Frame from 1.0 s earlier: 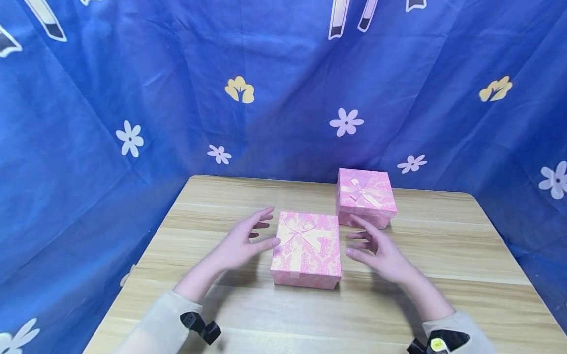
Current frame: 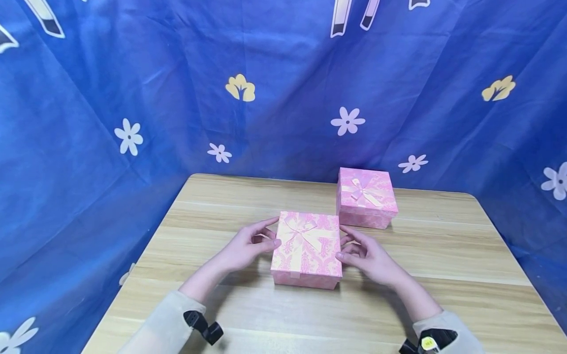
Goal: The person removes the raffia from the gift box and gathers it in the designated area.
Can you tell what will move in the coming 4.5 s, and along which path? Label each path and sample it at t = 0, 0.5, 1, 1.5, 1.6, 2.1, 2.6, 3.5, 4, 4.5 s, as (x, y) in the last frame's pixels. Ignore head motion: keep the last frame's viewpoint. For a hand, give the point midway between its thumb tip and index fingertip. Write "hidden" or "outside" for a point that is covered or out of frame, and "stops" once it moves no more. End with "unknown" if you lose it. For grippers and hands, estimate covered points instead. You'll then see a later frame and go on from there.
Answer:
pink gift box lid with bow: (307, 245) (307, 243) (307, 242) (308, 238) (310, 234) (314, 220) (314, 199) (314, 206) (308, 202) (284, 201)
left hand: (264, 231) (265, 230) (265, 229) (264, 222) (263, 219) (266, 211) (264, 199) (265, 207) (258, 203) (234, 202)
right hand: (324, 242) (325, 240) (326, 237) (329, 234) (330, 232) (333, 223) (337, 205) (333, 213) (327, 208) (302, 207)

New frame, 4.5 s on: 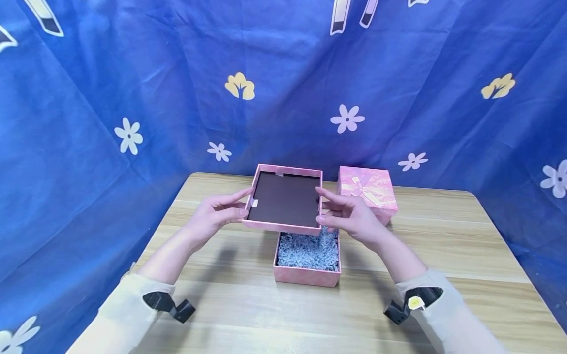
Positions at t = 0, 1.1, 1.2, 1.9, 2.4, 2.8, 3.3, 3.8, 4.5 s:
pink gift box lid with bow: (284, 200) (231, 211) (226, 213) (214, 228) (208, 235) (210, 237) stops
left hand: (235, 201) (180, 213) (176, 216) (166, 231) (161, 240) (163, 242) (164, 243) (157, 229) (174, 217)
right hand: (303, 205) (243, 215) (238, 218) (222, 231) (215, 251) (215, 243) (217, 243) (216, 236) (223, 227)

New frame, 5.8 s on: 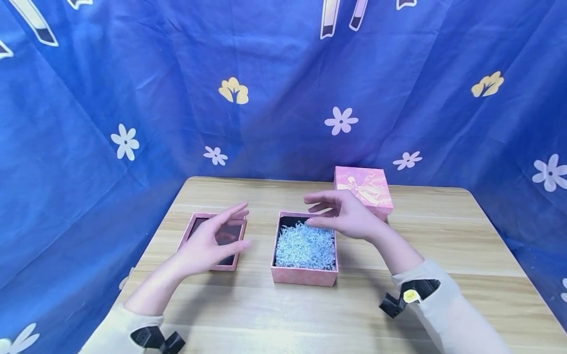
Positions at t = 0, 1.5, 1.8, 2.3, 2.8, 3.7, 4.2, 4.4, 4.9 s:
bunch of light blue raffia: (305, 247) (305, 247) (300, 245) (298, 250) (298, 249) (306, 245) (309, 238) (315, 234) (336, 223)
left hand: (233, 224) (272, 246) stops
right hand: (291, 213) (285, 240) (277, 241) (276, 252) (277, 254) (283, 242) (290, 230) (295, 225) (318, 214)

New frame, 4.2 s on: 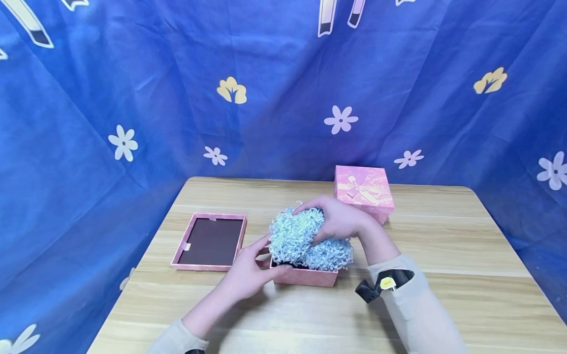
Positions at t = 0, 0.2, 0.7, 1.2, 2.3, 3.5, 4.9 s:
bunch of light blue raffia: (307, 240) (313, 236) (332, 224) (375, 224) (400, 249) (394, 265) (396, 265)
left hand: (270, 249) (270, 248) (270, 248) (271, 247) (270, 248) (271, 248) (268, 230)
right hand: (289, 231) (294, 226) (317, 215) (358, 213) (384, 239) (375, 257) (398, 231)

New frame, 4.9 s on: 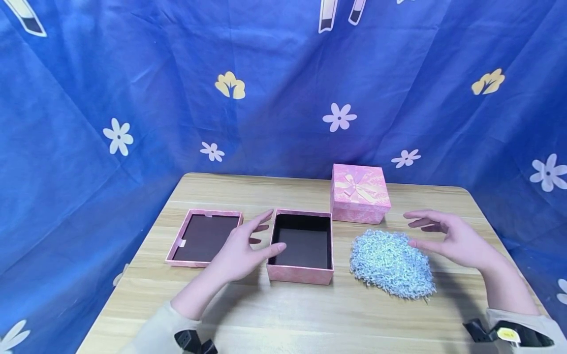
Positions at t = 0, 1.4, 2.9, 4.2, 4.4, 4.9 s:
pink gift box lid with bow: (360, 187) (360, 187) (360, 185) (367, 171) (369, 167) (374, 167)
left hand: (265, 227) (321, 170) (324, 178) (324, 164) (326, 164) (324, 156)
right hand: (394, 230) (381, 186) (372, 189) (380, 176) (381, 174) (389, 163)

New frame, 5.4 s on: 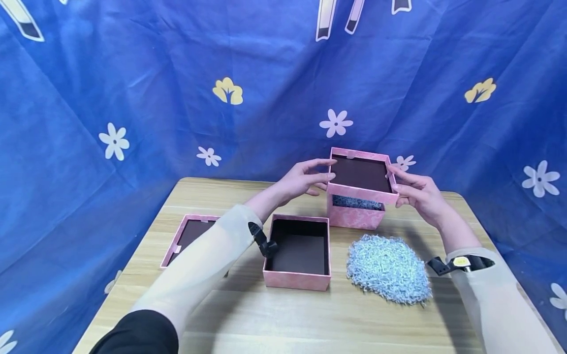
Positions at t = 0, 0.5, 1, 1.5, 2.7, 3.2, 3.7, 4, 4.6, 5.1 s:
pink gift box lid with bow: (361, 176) (357, 179) (349, 176) (331, 172) (289, 173) (276, 175) (269, 180) (269, 184) (273, 192) (273, 195)
left hand: (321, 168) (316, 173) (308, 170) (290, 167) (249, 169) (236, 172) (230, 177) (230, 181) (235, 191) (237, 197)
right hand: (378, 178) (373, 182) (366, 180) (347, 173) (302, 175) (287, 176) (278, 181) (276, 186) (278, 194) (279, 199)

